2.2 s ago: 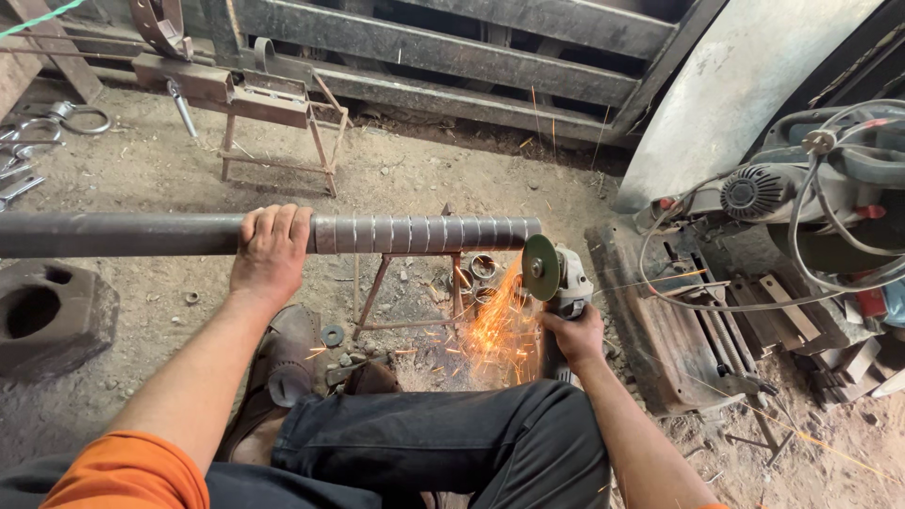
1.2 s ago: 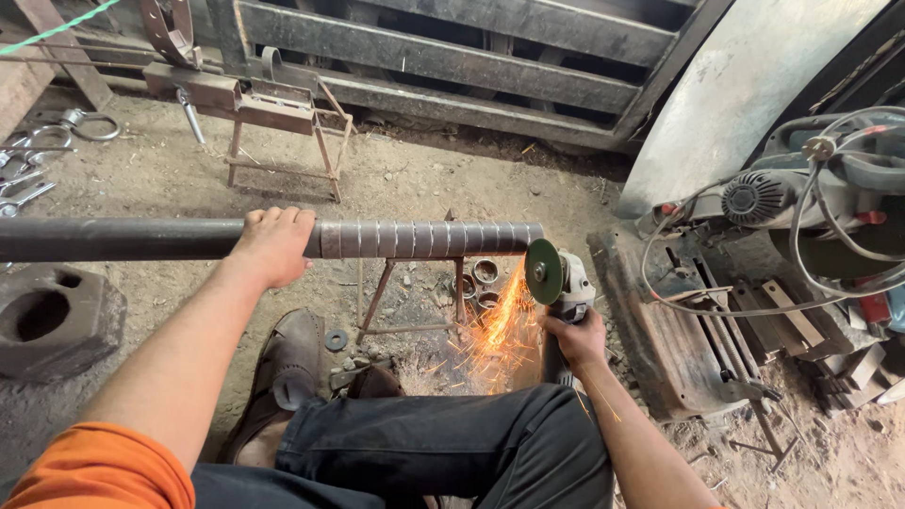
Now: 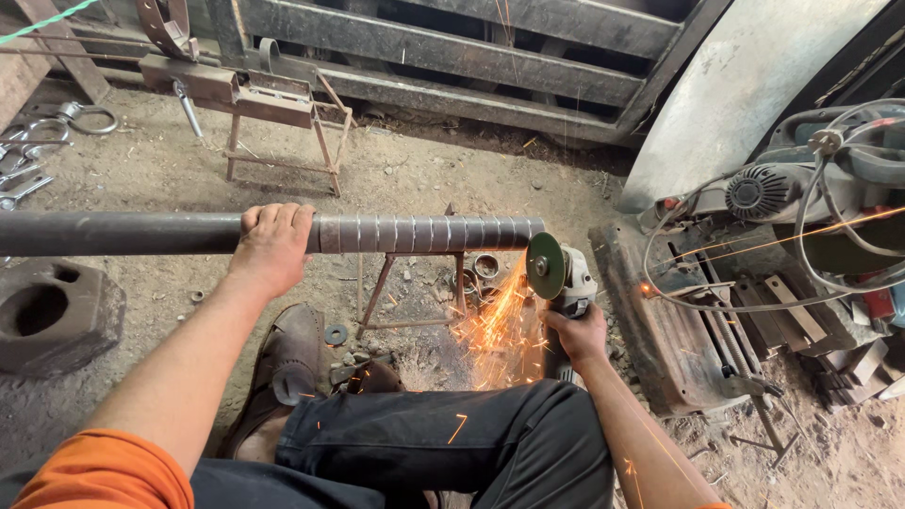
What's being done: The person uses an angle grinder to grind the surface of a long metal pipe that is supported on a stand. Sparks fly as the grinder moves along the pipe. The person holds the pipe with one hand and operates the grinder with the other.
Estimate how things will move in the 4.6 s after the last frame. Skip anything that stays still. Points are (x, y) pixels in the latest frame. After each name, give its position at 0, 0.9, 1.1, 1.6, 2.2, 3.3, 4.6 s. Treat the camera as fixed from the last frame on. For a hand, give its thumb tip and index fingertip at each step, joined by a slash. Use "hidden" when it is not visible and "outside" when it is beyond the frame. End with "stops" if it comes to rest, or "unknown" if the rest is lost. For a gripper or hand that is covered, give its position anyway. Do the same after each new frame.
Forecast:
left hand: (308, 257)/(306, 207) (305, 252)/(304, 207) (305, 253)/(304, 208) (297, 245)/(306, 209) (299, 258)/(300, 215) (289, 250)/(303, 213) (290, 244)/(303, 208)

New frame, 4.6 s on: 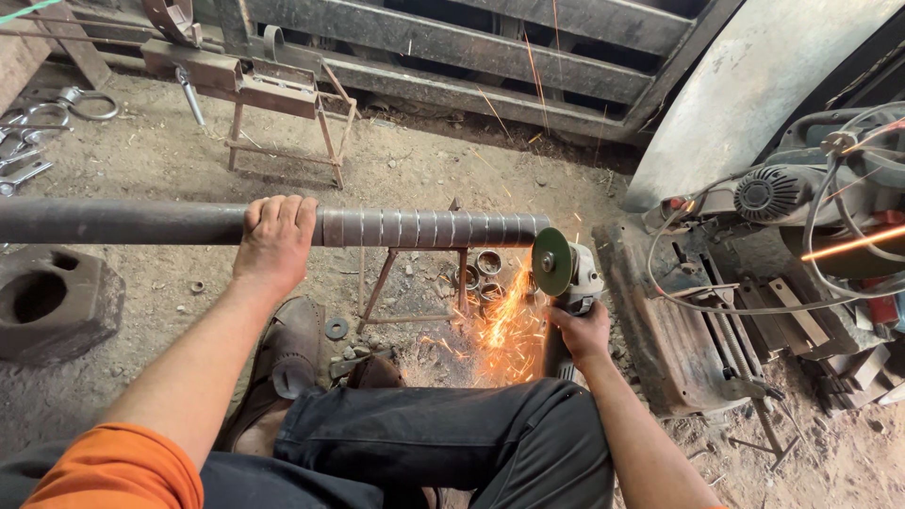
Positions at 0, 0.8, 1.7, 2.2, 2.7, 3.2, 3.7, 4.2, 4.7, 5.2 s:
left hand: (293, 236)/(307, 200) (301, 235)/(307, 201) (307, 250)/(307, 200) (306, 246)/(309, 198) (302, 242)/(307, 198) (286, 234)/(306, 198) (299, 233)/(309, 197) (308, 248)/(310, 197) stops

